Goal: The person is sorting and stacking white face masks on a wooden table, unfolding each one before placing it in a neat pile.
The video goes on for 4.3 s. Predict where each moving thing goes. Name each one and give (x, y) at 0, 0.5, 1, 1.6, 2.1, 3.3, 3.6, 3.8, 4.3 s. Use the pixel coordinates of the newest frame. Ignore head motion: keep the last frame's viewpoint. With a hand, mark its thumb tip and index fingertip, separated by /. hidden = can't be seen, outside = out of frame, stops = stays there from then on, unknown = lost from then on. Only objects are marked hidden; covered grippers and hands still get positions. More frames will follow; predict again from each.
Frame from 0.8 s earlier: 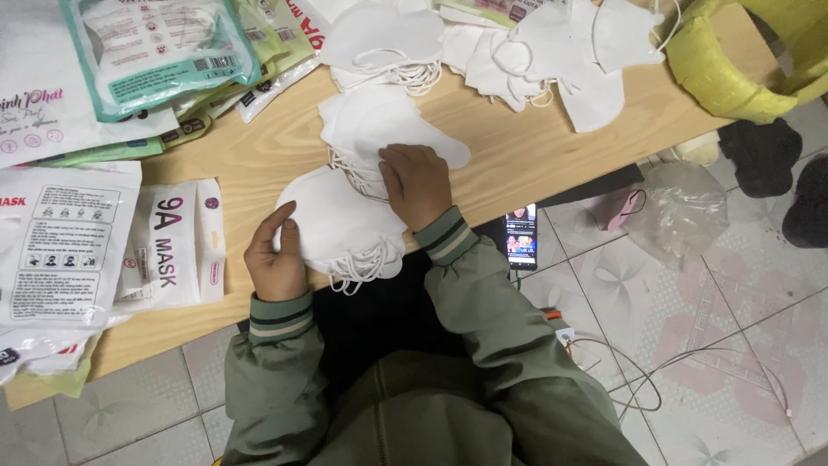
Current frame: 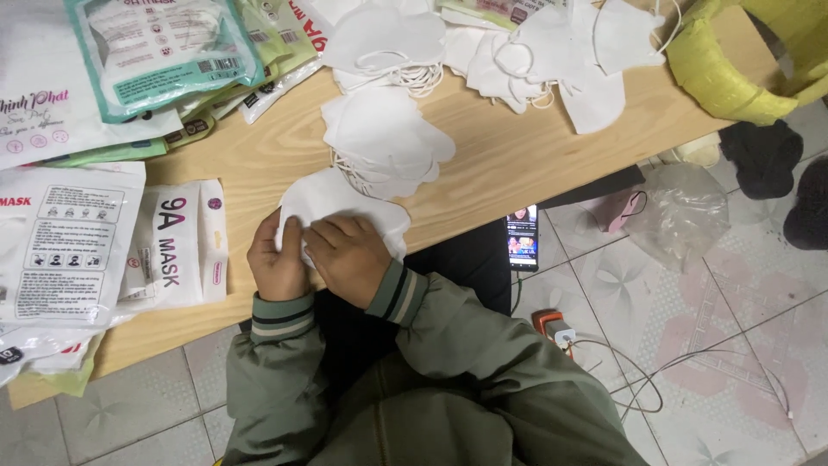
white folded face mask: (392, 135) (394, 134) (398, 132) (338, 208) (336, 211) hidden hidden hidden hidden
white folded face mask: hidden hidden hidden (388, 146) (388, 146) (331, 210) (331, 213) (337, 217) (337, 217)
left hand: (292, 220)/(289, 210) (296, 224)/(288, 201) (296, 222)/(295, 205) (266, 218)/(293, 199) (296, 220)/(284, 198) (252, 222)/(294, 200) (295, 221)/(285, 207) (297, 223)/(263, 195) (300, 224)/(296, 207)
right hand: (305, 246)/(300, 229) (377, 169)/(379, 140) (388, 156)/(385, 151) (330, 244)/(328, 235) (365, 174)/(362, 152) (338, 229)/(335, 217) (322, 256)/(324, 237) (375, 189)/(372, 179) (383, 168)/(385, 163)

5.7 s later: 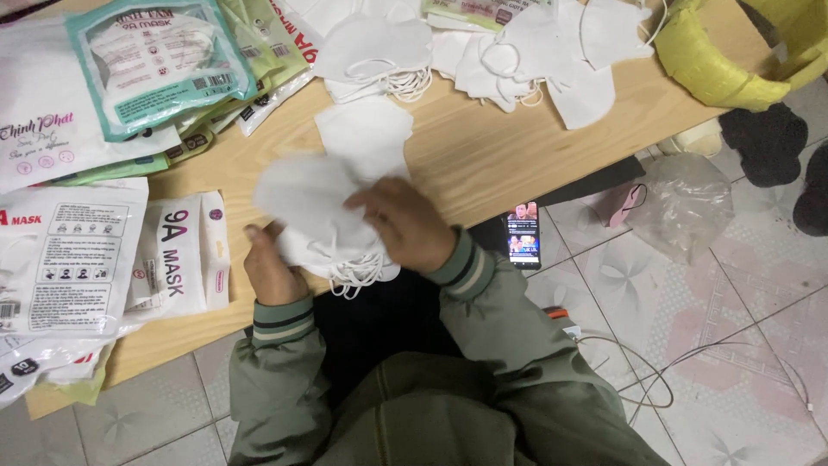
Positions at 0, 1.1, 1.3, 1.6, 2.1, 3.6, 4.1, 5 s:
loose pile of white masks: (366, 140) (362, 139) (369, 137) (394, 132) (400, 136) stops
white folded face mask: (314, 198) (323, 221) (327, 221) (327, 219) (333, 222) (333, 222) hidden hidden
white folded face mask: hidden (362, 134) (367, 132) (393, 129) (395, 133) (397, 162) (326, 226) (318, 231)
left hand: (247, 230)/(281, 218) (284, 226)/(286, 223) (284, 227)/(289, 224) (287, 228)/(285, 221) (297, 229)/(283, 212) (296, 230)/(291, 217) (272, 229)/(290, 221) (272, 238)/(264, 224)
right hand: (365, 214)/(346, 202) (354, 188)/(358, 148) (382, 178)/(372, 154) (423, 170)/(416, 144) (415, 172)/(417, 157) (441, 158)/(433, 151) (349, 228)/(344, 221) (352, 271)/(354, 184)

